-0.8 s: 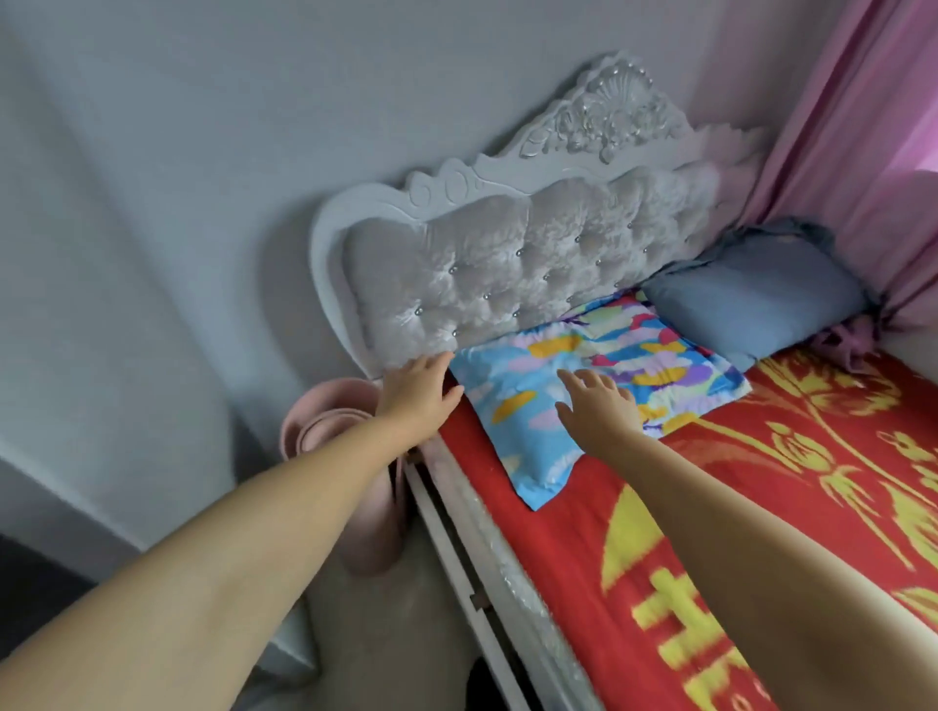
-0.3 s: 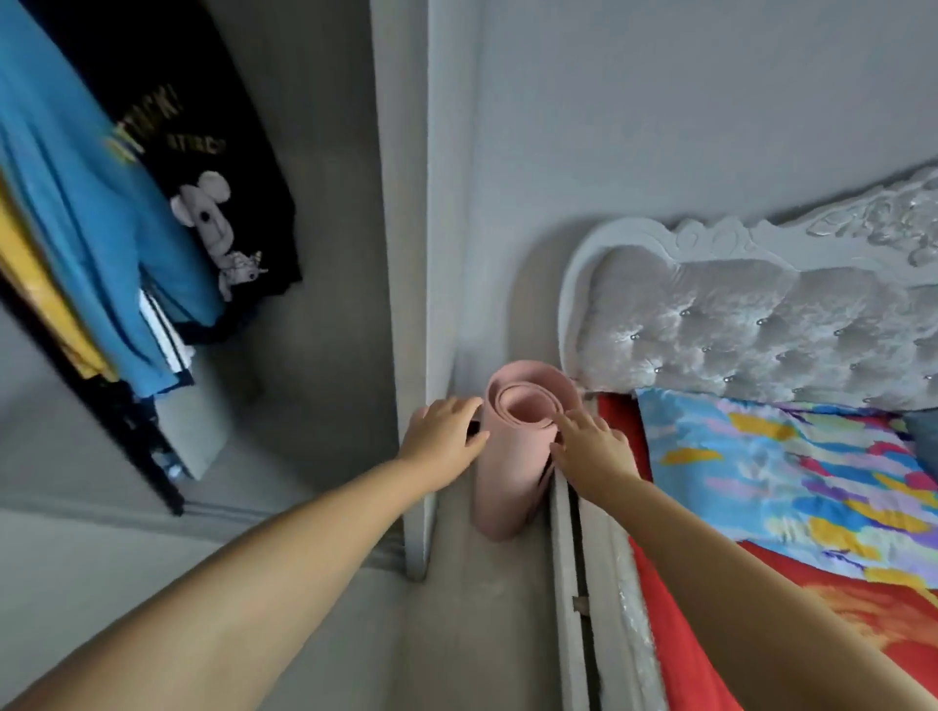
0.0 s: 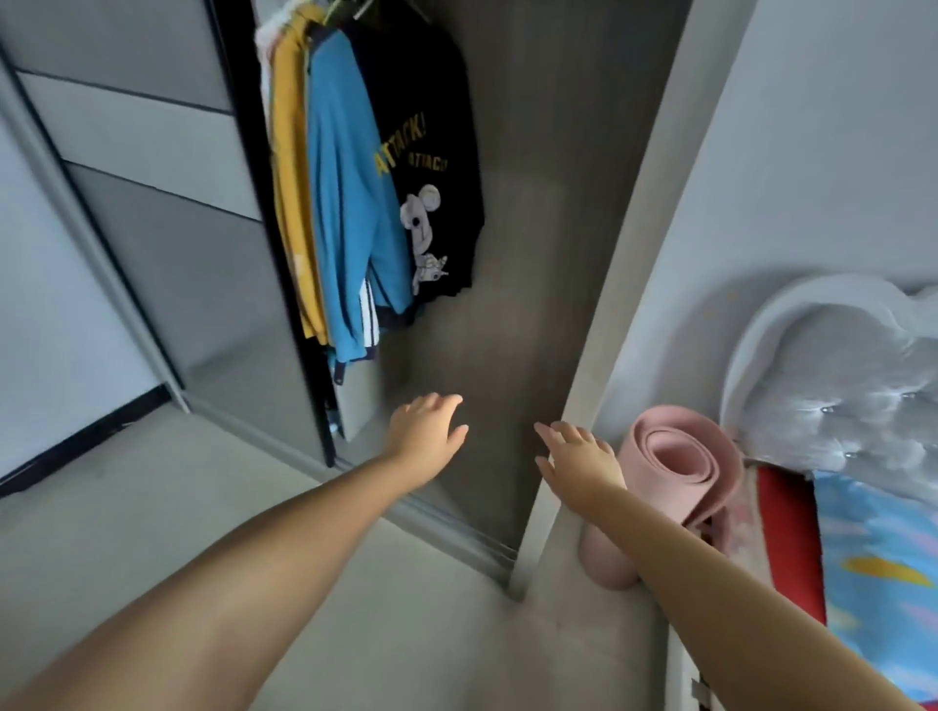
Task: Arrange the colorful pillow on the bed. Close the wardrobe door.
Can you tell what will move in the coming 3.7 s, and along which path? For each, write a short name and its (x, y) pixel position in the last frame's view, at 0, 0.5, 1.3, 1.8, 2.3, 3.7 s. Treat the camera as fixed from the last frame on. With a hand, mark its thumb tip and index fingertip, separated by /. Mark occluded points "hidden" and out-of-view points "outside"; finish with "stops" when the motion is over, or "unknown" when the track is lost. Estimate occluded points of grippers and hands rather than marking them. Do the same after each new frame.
gray sliding wardrobe door with white stripe: (169, 198) (169, 198) (147, 124) (142, 119) (203, 126) (410, 154)
left hand: (463, 422)/(459, 396) (209, 265)/(207, 245) (224, 142)/(230, 85) (242, 132)/(256, 91) (269, 165)/(275, 104) (453, 237)/(488, 161)
right hand: (538, 454)/(537, 421) (289, 307)/(288, 282) (249, 154)/(275, 132) (270, 157)/(294, 142) (345, 175)/(369, 152) (526, 201)/(550, 142)

